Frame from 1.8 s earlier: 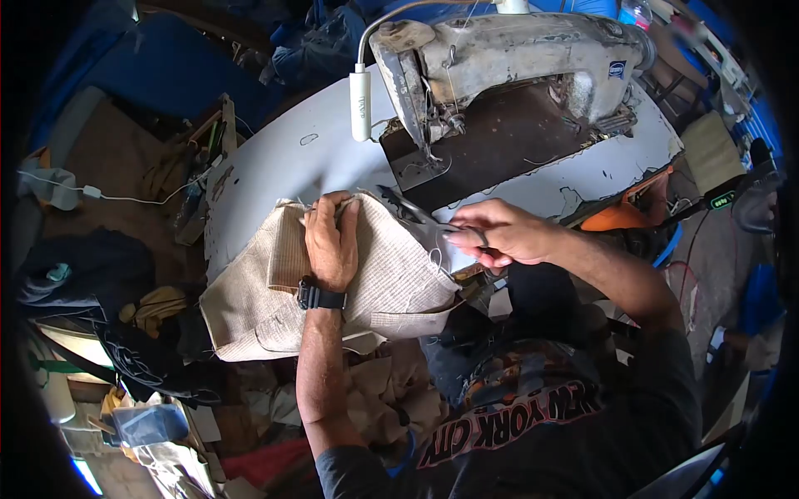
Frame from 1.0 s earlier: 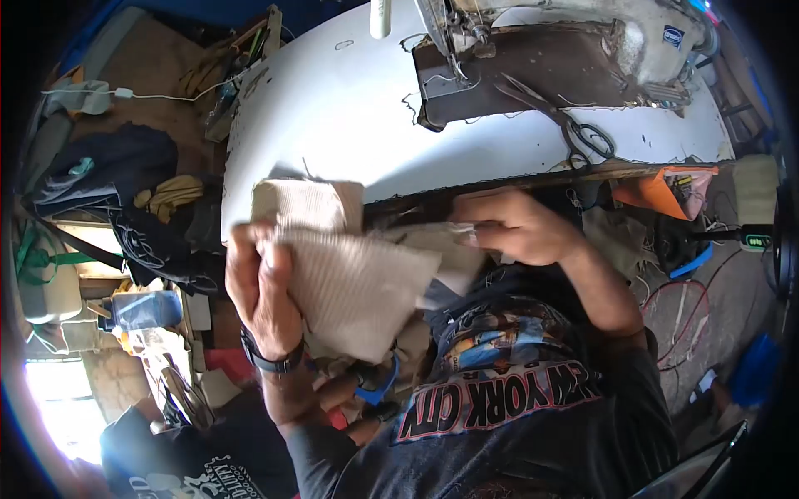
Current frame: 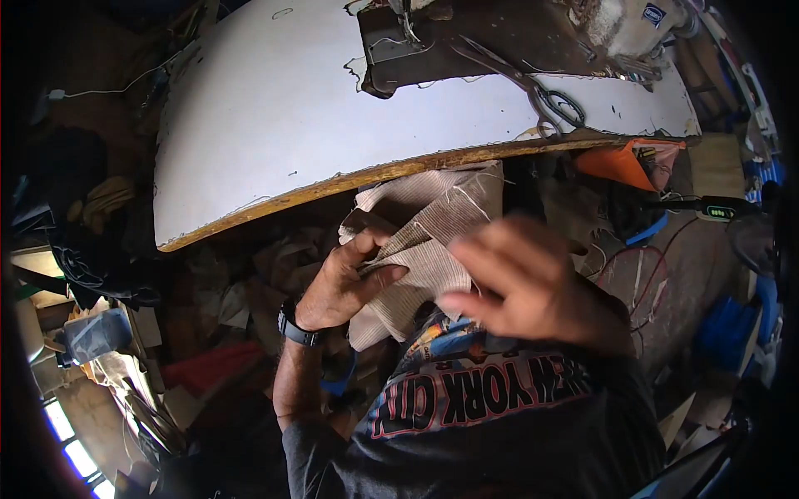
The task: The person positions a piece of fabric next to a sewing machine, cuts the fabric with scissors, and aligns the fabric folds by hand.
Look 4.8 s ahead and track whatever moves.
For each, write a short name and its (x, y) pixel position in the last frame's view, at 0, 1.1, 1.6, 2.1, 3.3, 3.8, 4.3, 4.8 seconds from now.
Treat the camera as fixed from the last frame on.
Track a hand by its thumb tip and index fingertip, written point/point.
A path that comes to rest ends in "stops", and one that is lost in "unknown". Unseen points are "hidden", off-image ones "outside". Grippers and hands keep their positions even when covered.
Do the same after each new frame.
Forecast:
beige woven fabric piece: (422, 243) (442, 239) (438, 220) (447, 238) (448, 244) (447, 251) (417, 264) (378, 254)
left hand: (400, 272)/(400, 245) (433, 274)/(436, 256) (454, 265)/(460, 247) (467, 251)/(458, 237) (476, 250)/(474, 206) (465, 238)/(457, 223) (390, 215)/(381, 206) (333, 222)/(329, 224)
right hand: (453, 288)/(461, 250) (481, 249)/(469, 233) (492, 217)/(486, 211) (488, 233)/(476, 222) (483, 240)/(474, 232) (491, 229)/(491, 214) (458, 268)/(469, 254) (435, 203)/(439, 193)

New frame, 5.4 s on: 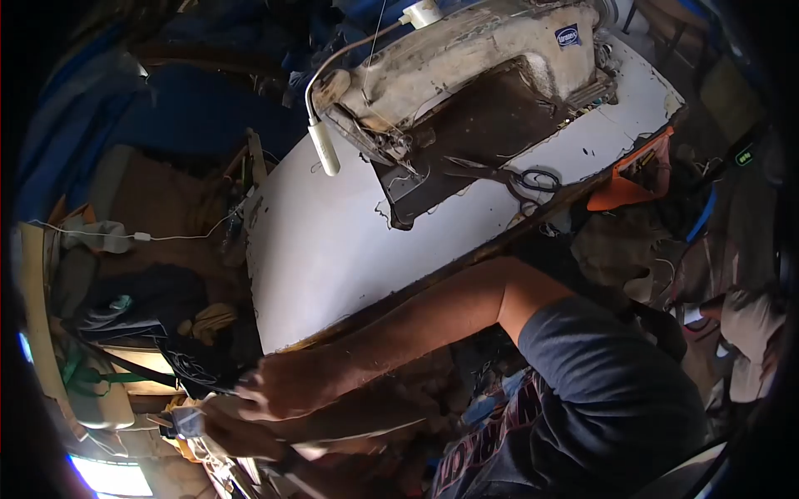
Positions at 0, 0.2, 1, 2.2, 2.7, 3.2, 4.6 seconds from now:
beige woven fabric piece: (312, 422) (246, 344) (342, 231) stops
left hand: (221, 401)/(206, 399) (231, 266)/(230, 248) (416, 197)/(405, 186) (409, 185)/(402, 180) (403, 188)/(402, 178) (417, 200)/(416, 191) (417, 211)/(414, 190)
right hand: (270, 410)/(259, 397) (301, 321)/(280, 310) (440, 239)/(432, 217) (432, 201)/(426, 187) (420, 173)/(427, 169) (519, 48)/(523, 51) (519, 37)/(525, 31)

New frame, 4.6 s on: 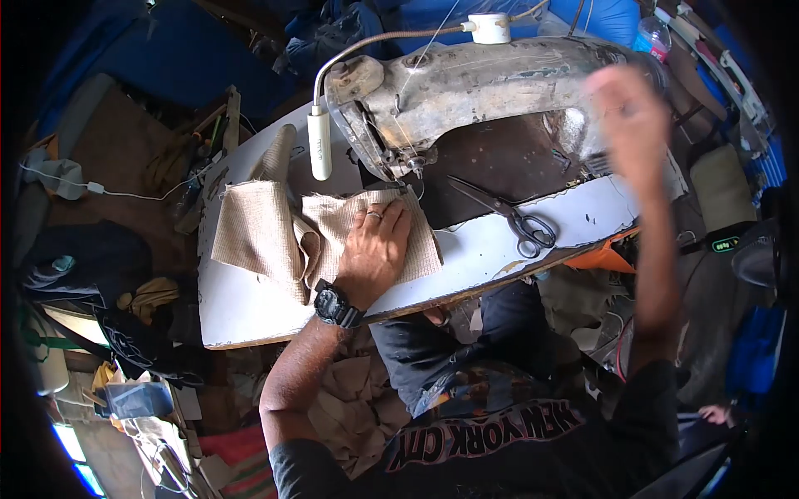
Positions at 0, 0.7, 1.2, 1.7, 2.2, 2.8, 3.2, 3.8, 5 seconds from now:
beige woven fabric piece: (312, 233) (306, 237) (313, 233) (314, 233) (315, 237) (319, 235) (315, 232) (323, 238) (341, 243)
left hand: (402, 235)/(404, 211) (399, 212)/(398, 196) (406, 206)/(404, 202) (408, 207)/(405, 203) (414, 224)/(407, 210) (354, 216)/(352, 213) (372, 216)/(362, 204) (412, 250)/(407, 222) (383, 215)/(380, 207)
right hand: (581, 95)/(587, 91) (417, 190)/(415, 189) (475, 189)/(494, 189) (637, 49)/(641, 49) (659, 100)/(650, 99) (435, 273)/(420, 252) (408, 273)/(398, 258) (421, 308)/(407, 286) (415, 312)/(412, 294)

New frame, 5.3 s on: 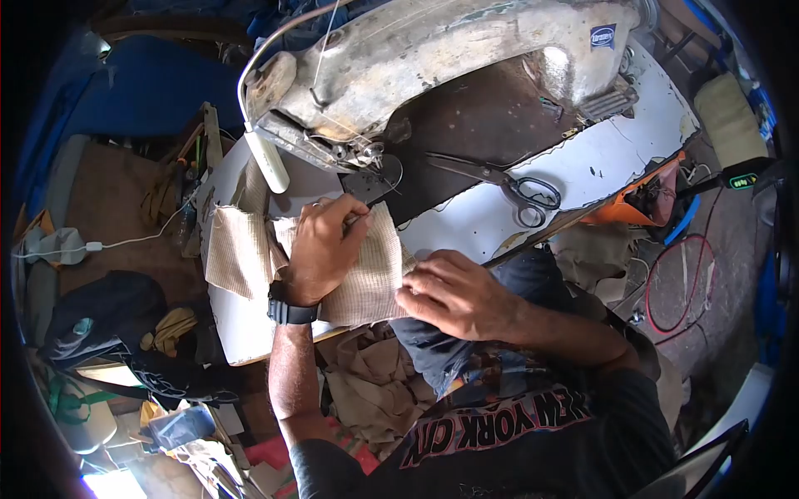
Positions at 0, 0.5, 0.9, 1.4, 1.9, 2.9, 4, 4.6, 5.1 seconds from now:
beige woven fabric piece: (312, 256) (306, 269) (308, 266) (307, 263) (310, 265) (300, 237) (304, 234) (340, 225) (368, 237)
left hand: (362, 218)/(359, 212) (353, 249)/(348, 239) (372, 240)/(371, 236) (384, 227)/(378, 222) (381, 224)/(377, 215) (367, 184)/(352, 168) (366, 177)/(357, 171) (358, 275)/(352, 257) (387, 287)/(374, 277)
right hand: (414, 308)/(401, 293) (408, 264)/(397, 253) (423, 262)/(411, 238) (420, 262)/(414, 234) (423, 265)/(410, 244) (408, 210)/(399, 196) (413, 211)/(395, 195) (670, 180)/(678, 175) (671, 161)/(651, 144)

